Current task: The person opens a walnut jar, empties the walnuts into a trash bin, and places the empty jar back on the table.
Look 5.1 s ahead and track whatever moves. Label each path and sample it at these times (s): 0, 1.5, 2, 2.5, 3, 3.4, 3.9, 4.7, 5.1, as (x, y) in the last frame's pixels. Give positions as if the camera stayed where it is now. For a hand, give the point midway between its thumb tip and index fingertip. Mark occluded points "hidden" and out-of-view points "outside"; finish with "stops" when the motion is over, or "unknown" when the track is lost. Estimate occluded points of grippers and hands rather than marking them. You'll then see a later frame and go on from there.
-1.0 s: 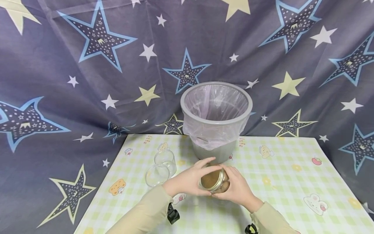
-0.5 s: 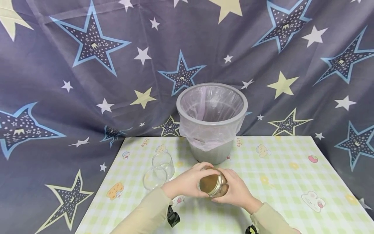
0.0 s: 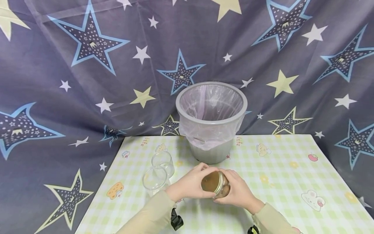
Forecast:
clear plastic jar: (222, 186) (222, 185) (222, 186) (223, 184) (223, 184) (223, 184) (223, 184) (223, 181) (227, 179)
brown walnuts: (224, 189) (225, 188) (224, 189) (225, 188) (225, 187) (226, 187) (225, 187) (226, 182) (229, 178)
right hand: (210, 184) (210, 182) (208, 184) (209, 183) (210, 182) (211, 183) (210, 184) (214, 181) (220, 177)

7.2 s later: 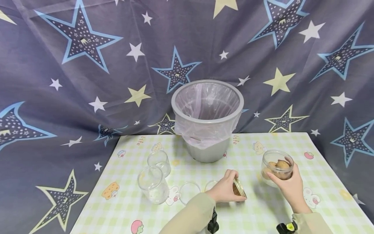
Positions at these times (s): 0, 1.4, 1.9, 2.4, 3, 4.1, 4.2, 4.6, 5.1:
brown walnuts: (280, 167) (279, 168) (279, 169) (278, 169) (275, 169) stops
left hand: (237, 186) (235, 186) (236, 189) (235, 190) (230, 176) (192, 141) (186, 136) (175, 117) (180, 112)

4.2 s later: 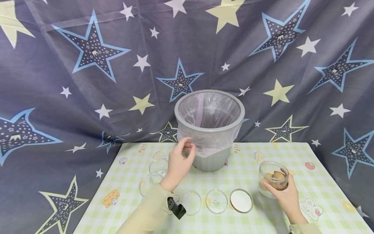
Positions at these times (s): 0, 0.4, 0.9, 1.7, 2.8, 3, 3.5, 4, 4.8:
clear plastic jar: (273, 178) (272, 178) (272, 178) (272, 176) (263, 132) (260, 125) (251, 113) (244, 109) (240, 110)
brown walnuts: (276, 177) (275, 177) (275, 177) (274, 175) (265, 130) (264, 124) (257, 115) (249, 111) (241, 115)
left hand: (189, 142) (178, 124) (183, 119) (183, 122) stops
right hand: (267, 174) (266, 173) (266, 174) (265, 171) (256, 130) (253, 124) (244, 115) (239, 111) (235, 111)

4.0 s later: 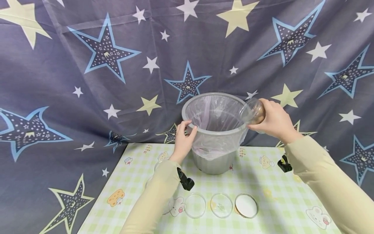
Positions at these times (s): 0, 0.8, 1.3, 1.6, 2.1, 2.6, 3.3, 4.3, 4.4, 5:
clear plastic jar: (252, 112) (248, 114) (247, 114) stops
brown walnuts: (257, 115) (249, 118) (248, 120) (248, 120) (245, 120) (246, 119) (248, 119) (244, 119) (245, 119) (247, 117)
right hand: (248, 114) (243, 114) (241, 115) (241, 116) (238, 114) (239, 112) (242, 110) (239, 112) (239, 112) (241, 110)

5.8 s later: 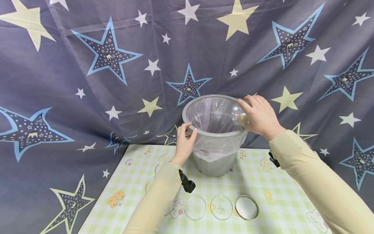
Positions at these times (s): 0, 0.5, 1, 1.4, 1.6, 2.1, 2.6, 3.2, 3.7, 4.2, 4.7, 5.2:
clear plastic jar: (241, 114) (241, 114) (238, 116) (241, 114) (244, 111) (248, 107) (250, 110) (253, 126) (259, 140) (264, 154) (272, 160) (271, 169)
right hand: (237, 112) (235, 111) (234, 108) (237, 109) (240, 110) (245, 108) (245, 111) (248, 127) (253, 140) (258, 154) (266, 157) (266, 166)

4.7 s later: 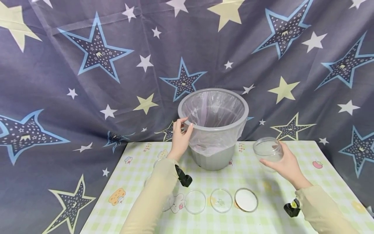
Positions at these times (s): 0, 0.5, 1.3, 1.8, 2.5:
clear plastic jar: (268, 153) (269, 161) (264, 168) (266, 170) (271, 174)
right hand: (263, 150) (264, 159) (260, 165) (262, 168) (268, 172)

